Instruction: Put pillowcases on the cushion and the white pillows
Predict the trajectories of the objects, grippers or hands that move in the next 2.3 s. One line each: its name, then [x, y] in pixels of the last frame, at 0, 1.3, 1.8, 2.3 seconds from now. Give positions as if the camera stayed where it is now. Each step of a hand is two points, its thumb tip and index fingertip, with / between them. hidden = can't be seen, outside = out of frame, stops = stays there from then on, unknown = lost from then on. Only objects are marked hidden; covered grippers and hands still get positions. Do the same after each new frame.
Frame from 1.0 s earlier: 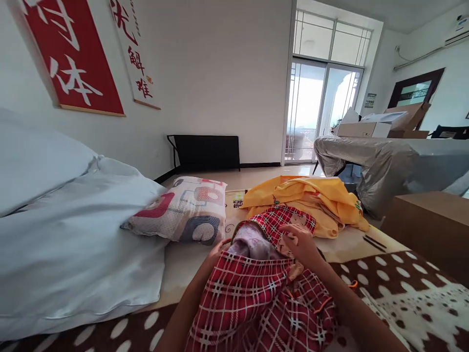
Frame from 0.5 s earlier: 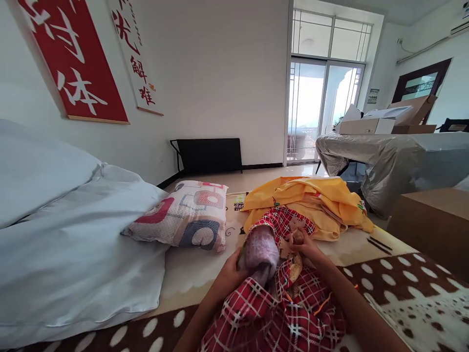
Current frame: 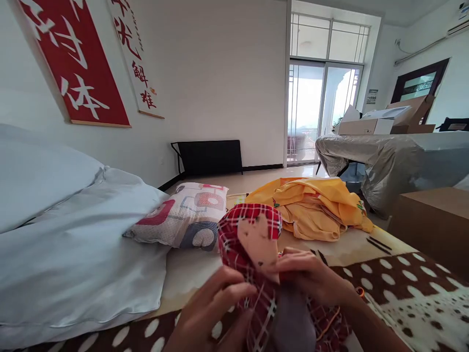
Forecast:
red plaid pillowcase with puppy print: [267, 279] [231, 298] [190, 302] [206, 298]
left hand: [234, 303]/[256, 281] [158, 264]/[167, 251] unknown
right hand: [287, 277]/[268, 275] [269, 294]/[260, 274] [246, 346]/[235, 302] [275, 262]/[279, 254]

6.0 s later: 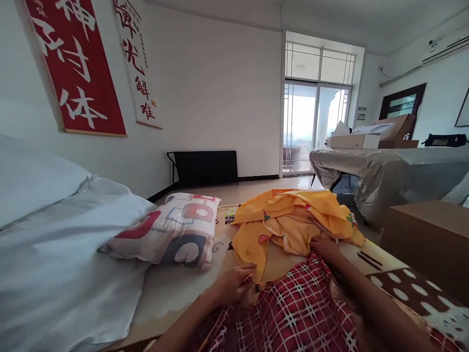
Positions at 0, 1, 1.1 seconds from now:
red plaid pillowcase with puppy print: [289, 311] [269, 294] [265, 297]
left hand: [250, 285]/[257, 283] [208, 239]/[207, 245] unknown
right hand: [315, 246]/[310, 247] [321, 230]/[321, 229] [325, 229]/[327, 227]

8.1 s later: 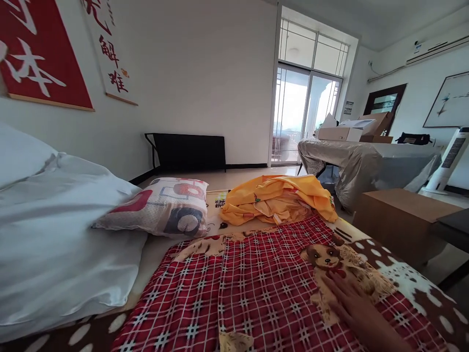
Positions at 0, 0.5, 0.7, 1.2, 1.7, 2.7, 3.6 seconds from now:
red plaid pillowcase with puppy print: [264, 291] [265, 278] stops
right hand: [331, 303]/[323, 278] [299, 300]/[287, 278] [298, 280]/[290, 261] [284, 266]/[278, 251] [302, 234]/[299, 228] [281, 238]/[276, 231] [291, 233]/[288, 228]

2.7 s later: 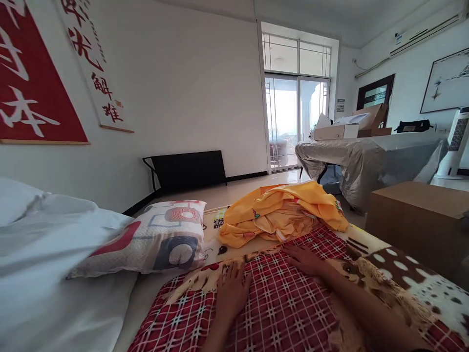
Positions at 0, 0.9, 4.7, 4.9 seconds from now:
red plaid pillowcase with puppy print: [275, 303] [275, 303] [282, 345] [284, 348]
left hand: [251, 275]/[244, 263] [290, 256]/[284, 247] unknown
right hand: [288, 259]/[282, 250] [299, 251]/[295, 243] outside outside

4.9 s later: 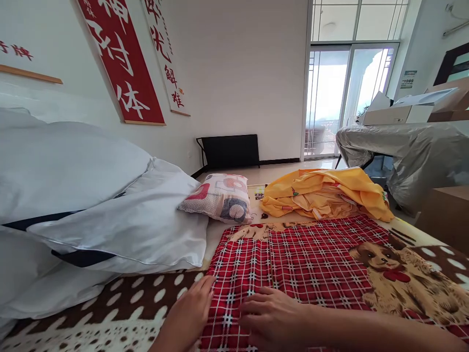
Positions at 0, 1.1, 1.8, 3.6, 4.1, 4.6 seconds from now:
red plaid pillowcase with puppy print: [315, 284] [312, 281] [310, 272] [310, 285] [310, 285] [309, 279]
left hand: [218, 281]/[225, 267] [239, 243]/[237, 238] [236, 234]/[236, 229] [225, 271]/[234, 256] [231, 267]/[236, 256] [261, 311]/[261, 320]
right hand: [247, 345]/[244, 330] [244, 236]/[257, 227] [241, 235]/[240, 229] [239, 319]/[245, 285] unknown

